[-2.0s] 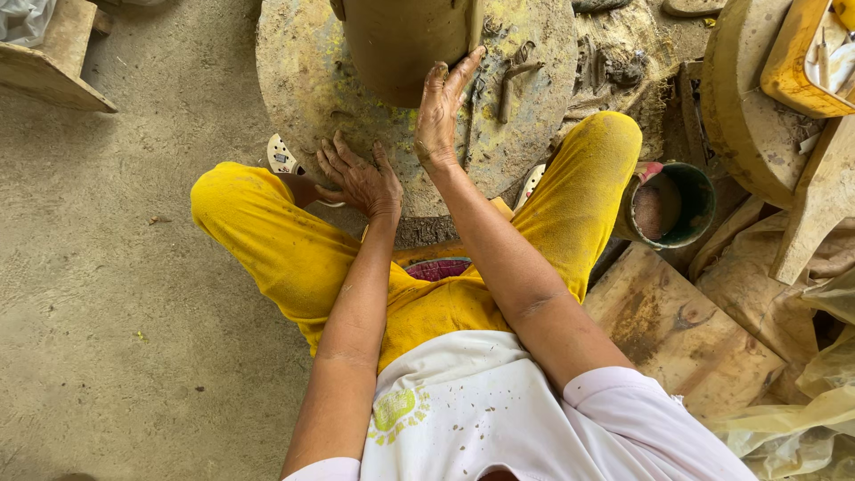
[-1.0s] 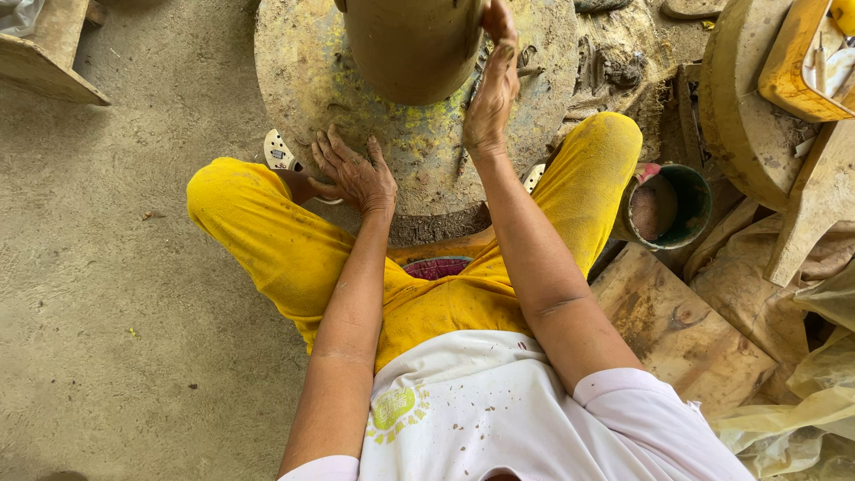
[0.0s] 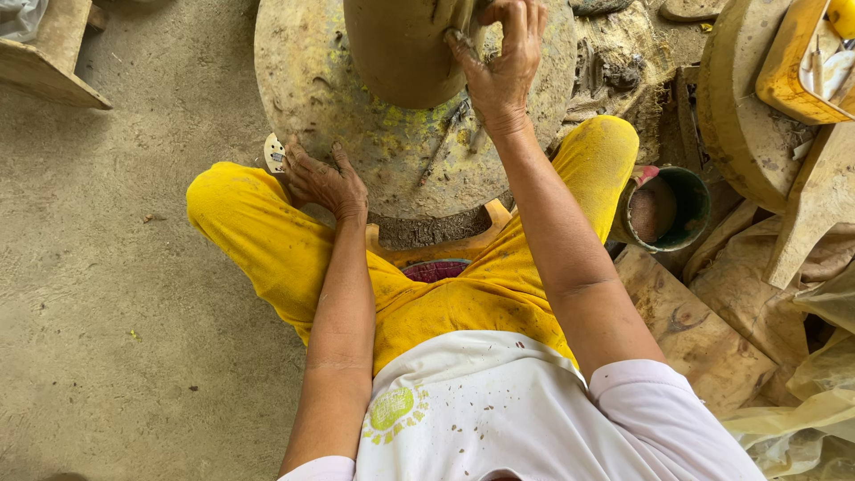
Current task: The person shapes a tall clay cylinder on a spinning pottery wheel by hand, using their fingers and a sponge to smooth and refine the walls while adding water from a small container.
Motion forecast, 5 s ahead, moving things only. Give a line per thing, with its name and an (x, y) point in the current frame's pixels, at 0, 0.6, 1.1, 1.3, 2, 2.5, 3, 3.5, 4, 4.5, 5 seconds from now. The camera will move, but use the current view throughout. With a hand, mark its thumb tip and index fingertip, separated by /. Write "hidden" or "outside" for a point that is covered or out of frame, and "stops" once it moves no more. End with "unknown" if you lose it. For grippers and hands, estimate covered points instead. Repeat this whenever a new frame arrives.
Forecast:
right hand: (451, 25)/(484, 12) (423, 81)/(463, 71) (436, 88)/(470, 41) (436, 81)/(467, 22) (469, 83)/(470, 96) (453, 25)/outside (466, 26)/outside (464, 19)/outside (422, 63)/(519, 2) (464, 52)/outside (434, 74)/(516, 10)

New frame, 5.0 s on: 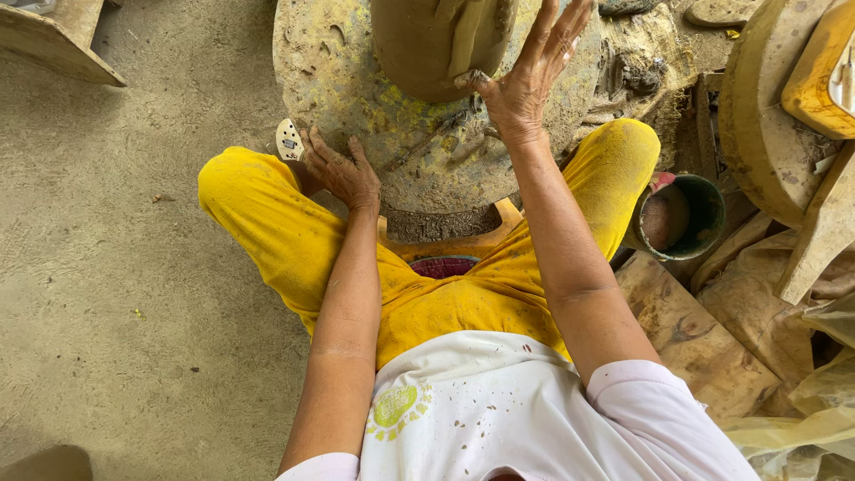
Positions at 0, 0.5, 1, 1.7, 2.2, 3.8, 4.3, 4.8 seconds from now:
left hand: (353, 138)/(312, 127) (355, 138)/(314, 127) (360, 135)/(317, 125) (299, 143)/(267, 148) (306, 153)/(281, 159) (363, 141)/(315, 129) stops
right hand: (461, 67)/(553, 4) (445, 90)/(543, 23) (421, 127)/(489, 76) (693, 197)/(694, 187) (625, 214)/(626, 212) outside unknown

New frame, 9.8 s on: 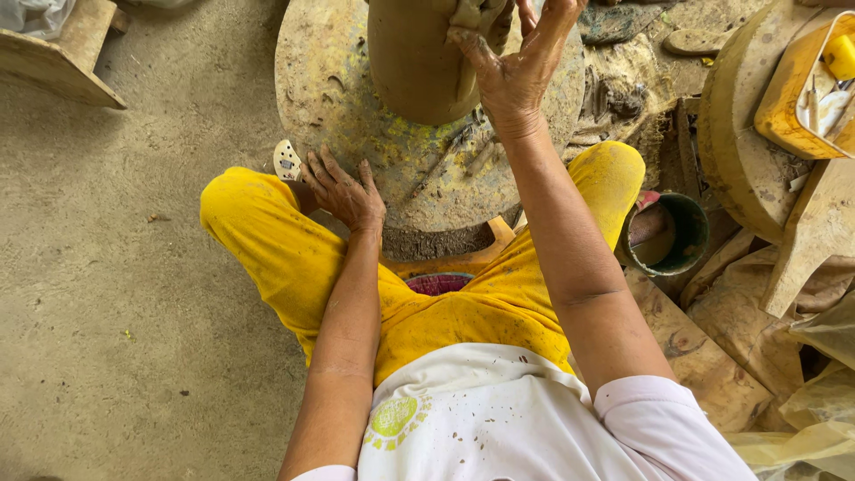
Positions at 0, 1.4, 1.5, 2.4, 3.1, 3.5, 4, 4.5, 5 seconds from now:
right hand: (459, 40)/outside (510, 57)/(529, 38) (522, 65)/(518, 51) (486, 27)/outside (496, 31)/outside (503, 12)/outside (488, 48)/(509, 3) (487, 55)/(502, 12) (490, 60)/(499, 26)

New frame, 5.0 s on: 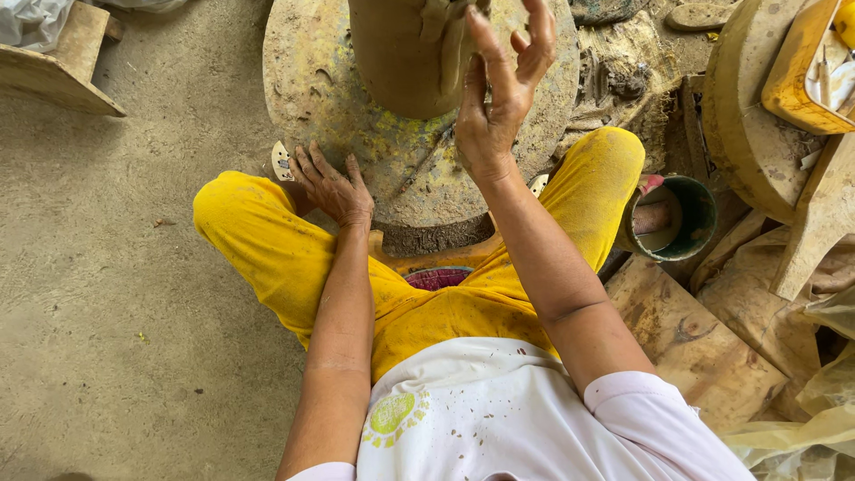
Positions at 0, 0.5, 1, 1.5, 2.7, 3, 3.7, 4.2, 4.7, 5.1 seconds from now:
tall clay cylinder: (414, 53) (414, 53) (414, 53) (413, 54) (385, 60) (368, 45) (383, 50) (400, 63) (400, 48) (397, 48)
left hand: (350, 154)/(311, 144) (351, 154)/(311, 144) (353, 156)/(313, 146) (358, 158)/(315, 148) (350, 155)/(299, 142) (361, 158)/(315, 141) (387, 168)/(344, 147) (368, 149)/(326, 130) (373, 148)/(332, 131) (375, 148)/(335, 131)
right hand: (474, 53)/(477, 18) (467, 38)/(494, 30) (456, 24)/outside (432, 34)/outside (686, 136)/(693, 128) (638, 225)/(637, 215) (662, 273)/(651, 264) (662, 107)/(659, 101) (469, 1)/outside outside

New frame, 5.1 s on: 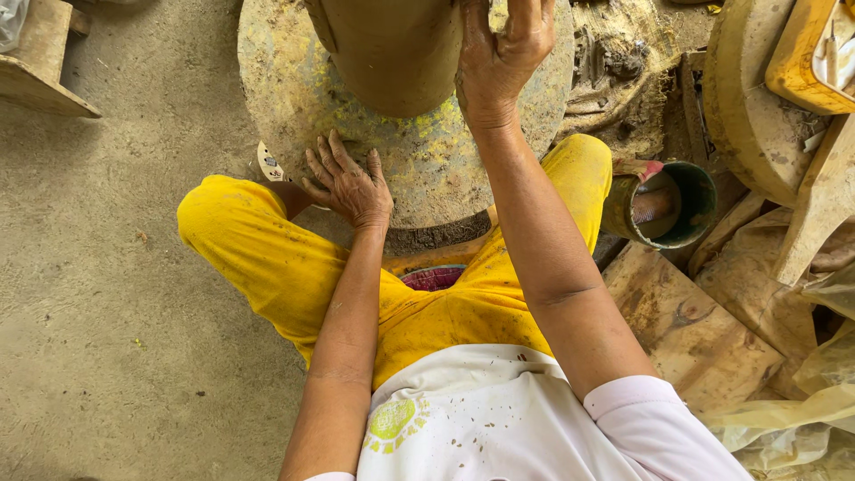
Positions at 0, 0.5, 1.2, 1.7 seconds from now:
right hand: outside outside (436, 1)/outside (435, 8)/outside

